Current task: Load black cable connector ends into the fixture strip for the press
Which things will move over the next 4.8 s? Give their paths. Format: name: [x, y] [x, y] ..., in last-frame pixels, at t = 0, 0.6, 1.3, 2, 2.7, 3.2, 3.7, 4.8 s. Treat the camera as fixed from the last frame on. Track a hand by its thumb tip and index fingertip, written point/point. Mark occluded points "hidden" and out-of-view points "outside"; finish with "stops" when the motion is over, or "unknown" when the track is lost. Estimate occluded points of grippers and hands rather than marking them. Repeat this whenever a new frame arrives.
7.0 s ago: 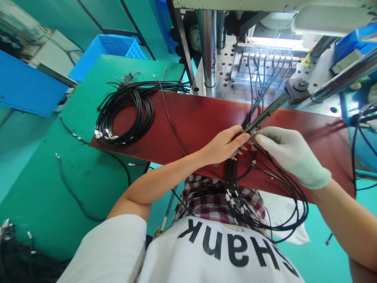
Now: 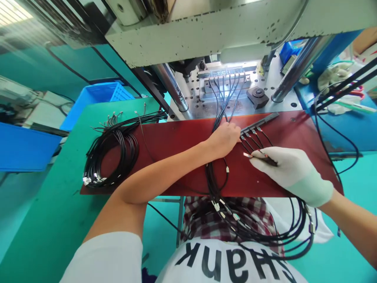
metal fixture strip: [252, 127] [253, 132] [246, 135] [245, 135] [248, 129] [260, 120] [256, 125] [256, 125]
bundle of black connector cables: [289, 220] [290, 215] [276, 213] [275, 209] [277, 210] [284, 190] [288, 185] [286, 185]
left hand: [240, 139]/[235, 137] [256, 127]/[252, 140] [251, 127]/[247, 141] [249, 129]/[245, 141] [248, 132]/[243, 141] [248, 130]/[245, 140] [242, 132]/[242, 143] [245, 137]/[240, 144]
right hand: [254, 164]/[253, 160] [253, 152]/[259, 159] [248, 152]/[257, 160] [245, 152]/[255, 159] [249, 153]/[250, 148] [290, 130]/[286, 125] [275, 126]/[270, 138] [267, 127]/[268, 138]

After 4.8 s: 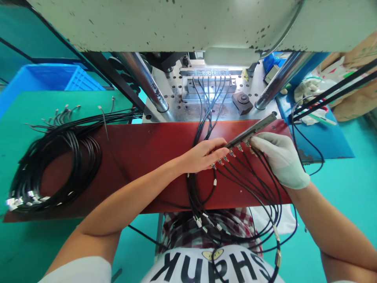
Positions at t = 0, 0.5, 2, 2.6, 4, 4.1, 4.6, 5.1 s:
metal fixture strip: [242, 138] [239, 138] [235, 141] [242, 142] [247, 131] [245, 133] [252, 135] hidden
bundle of black connector cables: [270, 204] [268, 208] [267, 223] [272, 209] [271, 183] [271, 186] [275, 203] [286, 198]
single black connector cable: hidden hidden hidden hidden [326, 88] [335, 78] outside outside
left hand: [230, 151]/[225, 156] [231, 150]/[226, 156] [232, 151]/[226, 159] [247, 144]/[236, 151] [235, 140]/[231, 136] [236, 140]/[230, 137] [240, 143]/[233, 139] [372, 166]/[331, 160]
right hand: [253, 140]/[253, 150] [251, 152]/[253, 145] [232, 164]/[233, 161] [259, 133]/[253, 133] [372, 70]/[366, 74] outside unknown

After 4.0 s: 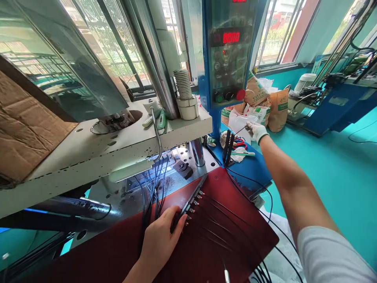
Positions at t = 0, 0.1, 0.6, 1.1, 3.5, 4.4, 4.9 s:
bundle of black connector cables: [242, 244] [243, 248] [255, 273] [249, 268] stops
single black connector cable: [236, 135] [234, 131] [231, 159] outside [245, 219] [280, 234] [265, 251]
single black connector cable: hidden hidden hidden hidden hidden [275, 131] [247, 173]
left hand: [183, 217]/[181, 212] [183, 217]/[181, 213] [187, 219]/[183, 215] [198, 262]/[203, 246] [161, 281]/[172, 279] outside/[172, 272] [201, 232]/[194, 196]
right hand: [247, 121]/[247, 123] [251, 116]/[250, 116] [265, 81]/[241, 76] [191, 223]/[192, 223] unknown

